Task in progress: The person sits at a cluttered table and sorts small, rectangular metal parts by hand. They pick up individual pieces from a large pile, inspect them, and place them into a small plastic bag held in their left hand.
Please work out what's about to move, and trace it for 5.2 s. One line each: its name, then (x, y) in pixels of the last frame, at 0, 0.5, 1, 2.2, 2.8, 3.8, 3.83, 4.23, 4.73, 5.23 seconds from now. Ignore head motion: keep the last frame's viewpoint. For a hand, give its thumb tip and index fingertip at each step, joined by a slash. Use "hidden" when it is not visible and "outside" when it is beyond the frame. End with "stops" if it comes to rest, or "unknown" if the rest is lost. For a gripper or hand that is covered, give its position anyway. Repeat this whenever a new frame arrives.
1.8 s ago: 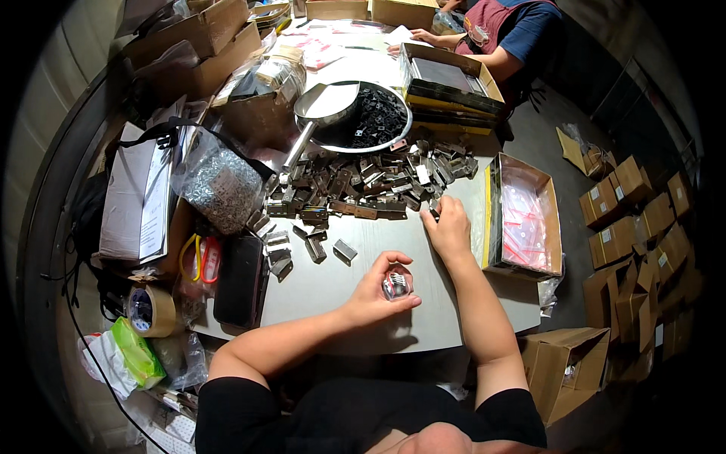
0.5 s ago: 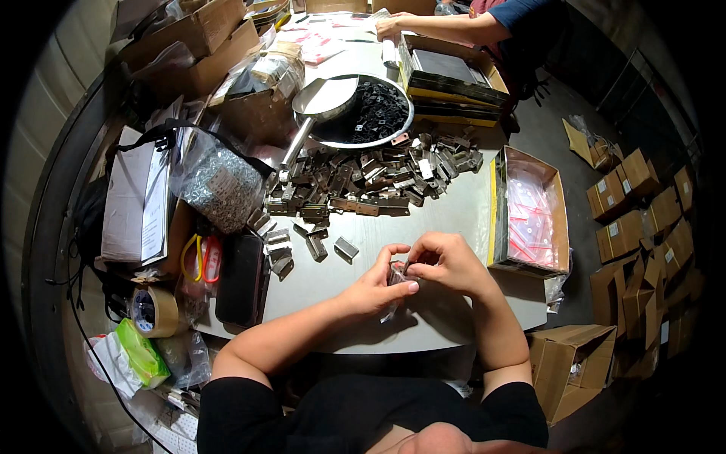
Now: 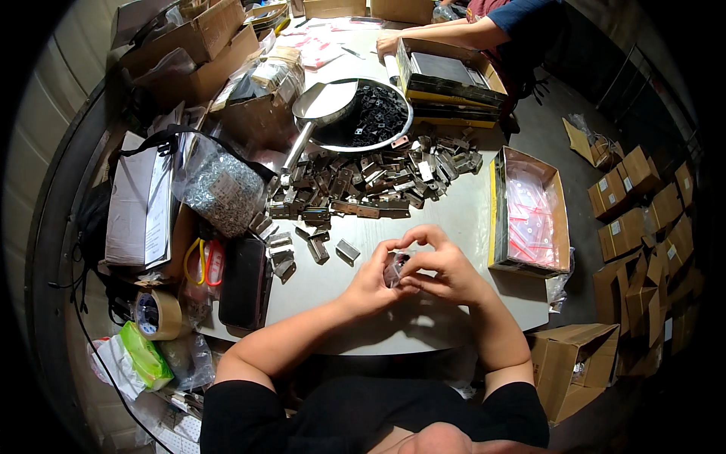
small clear zip bag: hidden hidden hidden hidden (523, 226) (411, 291) (412, 291) (413, 302) (415, 305) (421, 322)
pile of metal hinges: (372, 182) (372, 182) (372, 182) (372, 182) (372, 182) (368, 179) (367, 180) (364, 188) (363, 209) (363, 209)
left hand: (415, 285)/(406, 247) (407, 267)/(403, 255) (394, 260)/(395, 262) (397, 259)/(395, 249) (407, 272)/(403, 260) (411, 274)/(420, 268) (412, 274)/(421, 267) (426, 296)/(424, 299) (425, 304)/(418, 299) (421, 332)/(430, 304)
right hand: (406, 284)/(407, 277) (413, 266)/(413, 261) (406, 264)/(411, 259) (526, 239)/(528, 230) (524, 225)/(531, 226) (451, 125)/(465, 126) (453, 121)/(469, 124) (432, 146)/(439, 144) (445, 240)/(439, 218) (418, 348)/(416, 330)

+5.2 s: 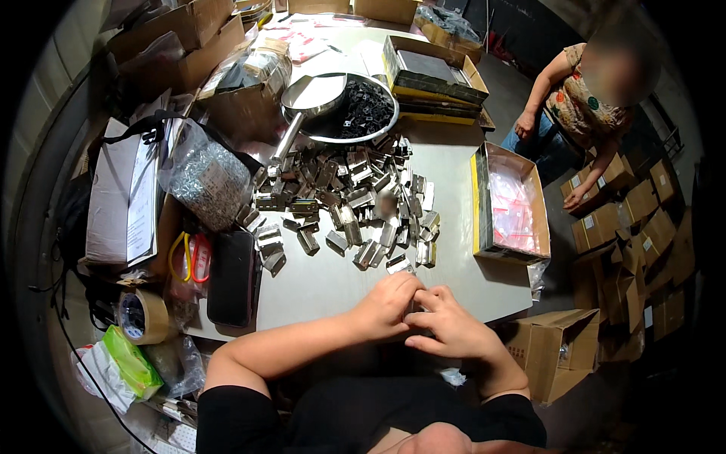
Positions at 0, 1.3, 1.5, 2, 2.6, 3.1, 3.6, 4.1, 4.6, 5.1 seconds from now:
small clear zip bag: (414, 309) (414, 310) (413, 303) (414, 304) (412, 308) (407, 291) stops
small metal hinge: (399, 266) (430, 270) (429, 278) hidden hidden hidden hidden hidden hidden hidden
small metal hinge: hidden (402, 258) (402, 258) (405, 261) (392, 271) (412, 287) hidden hidden hidden hidden
small metal hinge: hidden (435, 226) (435, 226) (435, 226) (435, 226) (435, 226) (437, 230) (447, 240) (431, 264) (426, 283)
small metal hinge: hidden hidden hidden hidden hidden hidden (441, 237) (426, 266) (428, 273) (422, 287)
left hand: (414, 319)/(421, 291) (427, 329)/(427, 311) (425, 323)/(429, 305) (429, 321)/(435, 302) (426, 325)/(432, 309) (425, 306)/(424, 284) (430, 313)/(431, 296) (429, 314)/(430, 295) (429, 314)/(430, 297) (426, 314)/(423, 286)
right hand: (414, 334)/(410, 317) (438, 266)/(440, 259) (434, 282)/(432, 275) (419, 254)/(429, 253) (399, 265)/(403, 258) (427, 287)/(427, 279) (436, 236)/(438, 227) (456, 237)/(453, 228) (438, 266)/(434, 256) (434, 289)/(435, 282)

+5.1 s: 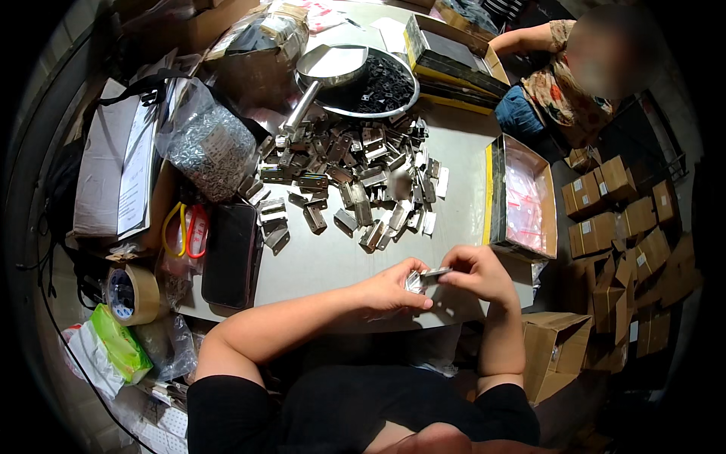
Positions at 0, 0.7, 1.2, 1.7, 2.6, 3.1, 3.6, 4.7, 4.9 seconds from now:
small metal hinge: (429, 224) (432, 236) (429, 252) (415, 260) hidden hidden hidden hidden hidden
small metal hinge: hidden hidden hidden hidden hidden (415, 220) (415, 216) (418, 277) hidden
left hand: (432, 304)/(430, 275) (433, 313)/(436, 285) (433, 313)/(436, 287) (433, 316)/(437, 292) (434, 309)/(437, 287) (433, 307)/(435, 284) (433, 307)/(436, 284) (434, 303)/(440, 253) (425, 292)/(432, 252)
right hand: (443, 279)/(443, 271) (443, 240)/(443, 229) (431, 261)/(427, 241) (427, 261)/(422, 252) (429, 246)/(432, 237) (428, 233)/(425, 225) (429, 221)/(428, 214) (426, 298)/(428, 288) (429, 290)/(435, 281)

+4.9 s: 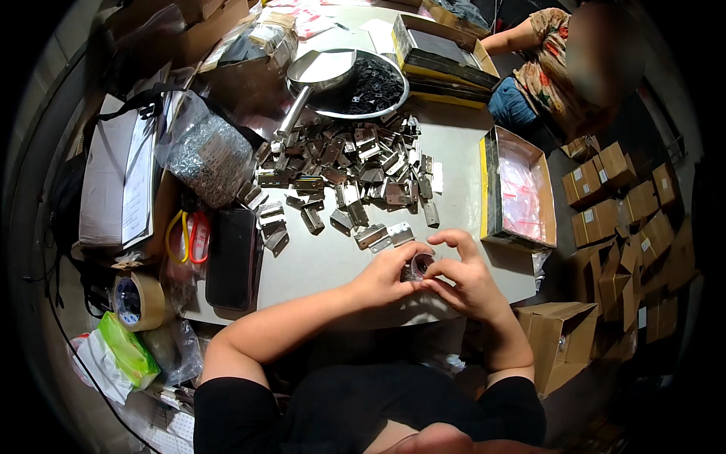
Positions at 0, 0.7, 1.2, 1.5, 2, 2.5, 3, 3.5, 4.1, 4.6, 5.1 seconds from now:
small clear zip bag: (417, 268) (422, 277) (531, 302) hidden hidden hidden hidden hidden hidden hidden hidden
small clear zip bag: hidden hidden hidden hidden hidden (512, 210) (458, 253) (408, 287) (420, 286) stops
small metal hinge: (400, 233) (400, 233) (400, 233) (400, 233) (400, 233) (400, 233) (400, 233) (400, 233) (400, 233) (400, 233) (407, 246)
left hand: (425, 287)/(429, 246) (418, 267)/(416, 267) (415, 267)/(413, 257) (420, 274)/(417, 262) (424, 278)/(421, 265) (424, 278)/(421, 266) (428, 269)/(427, 245) (425, 278)/(413, 280) (426, 289)/(430, 259) (434, 311)/(441, 283) (435, 309)/(440, 283)
right hand: (427, 283)/(432, 274) (427, 273)/(432, 268) (550, 306)/(551, 312) (571, 273)/(573, 273) (524, 214)/(525, 205) (503, 213)/(504, 211) (473, 246)/(463, 238) (448, 253)/(446, 244) (422, 311)/(423, 289) (445, 222)/(433, 212) (412, 243)/(415, 226)

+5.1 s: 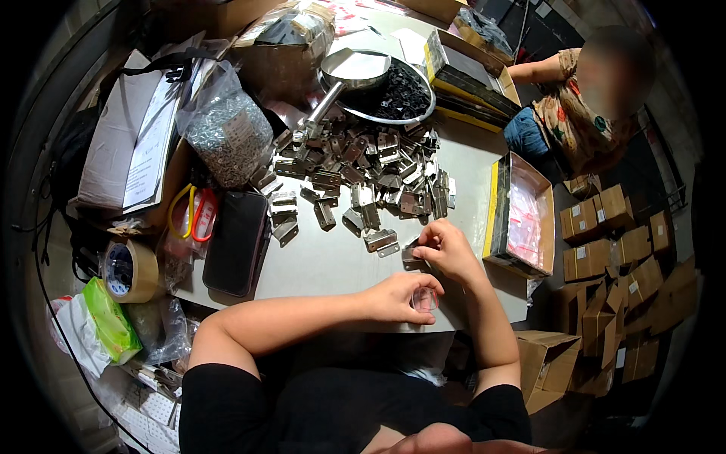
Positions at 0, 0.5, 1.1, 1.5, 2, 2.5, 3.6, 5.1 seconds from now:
small clear zip bag: (424, 300) (425, 301) (425, 298) (418, 285) (419, 318) (420, 300) (420, 301) (417, 290)
small metal hinge: (381, 242) (381, 242) (381, 242) (381, 242) (376, 237) (427, 245) hidden hidden
small metal hinge: hidden (411, 227) (421, 229) (430, 282) hidden hidden hidden hidden
left hand: (432, 320)/(440, 296) (432, 321)/(441, 296) (434, 319)/(442, 293) (437, 302)/(437, 284) (426, 346)/(436, 332) (437, 319)/(440, 306) (431, 328)/(442, 310) (435, 310)/(439, 293)
right hand: (417, 253)/(422, 237) (420, 265)/(421, 250) (427, 227)/(420, 224) (440, 286)/(432, 274) (367, 248)/(390, 228) (436, 243)/(433, 235) (393, 218)/(398, 216) (430, 221)/(426, 206)

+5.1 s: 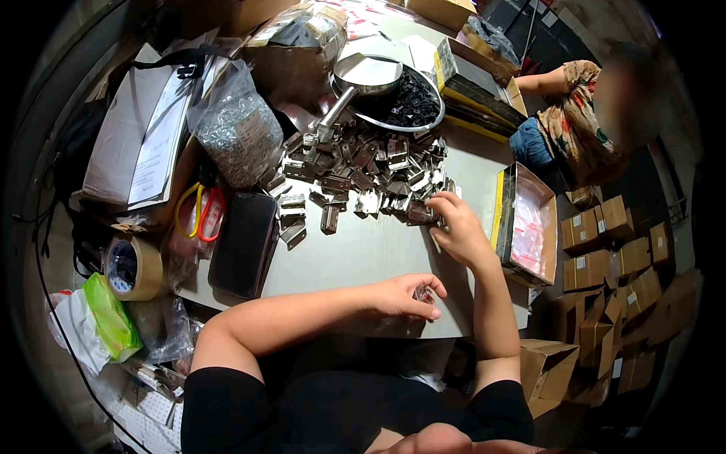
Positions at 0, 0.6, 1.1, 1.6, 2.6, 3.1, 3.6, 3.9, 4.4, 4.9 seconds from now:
small clear zip bag: (422, 296) (421, 298) (423, 289) (421, 285) (424, 280) (423, 275) (424, 288) (438, 292) hidden hidden
small metal hinge: hidden (447, 225) (431, 228) (440, 276) hidden hidden hidden hidden hidden hidden
small metal hinge: (422, 213) (427, 239) stops
left hand: (439, 316)/(444, 300) (438, 318)/(442, 301) (440, 305)/(442, 288) (434, 305)/(438, 272) (433, 306)/(442, 263) (430, 275)/(431, 258) (425, 270)/(424, 272) (424, 269)/(424, 268) (423, 273)/(423, 262) (427, 277)/(427, 266)
right hand: (436, 229)/(432, 213) (452, 219)/(451, 209) (435, 223)/(441, 222) (443, 277)/(447, 272) (433, 295)/(439, 285) (447, 276)/(453, 271) (433, 281)/(441, 277) (469, 303)/(474, 305) (563, 307)/(565, 308) (531, 257)/(533, 245)

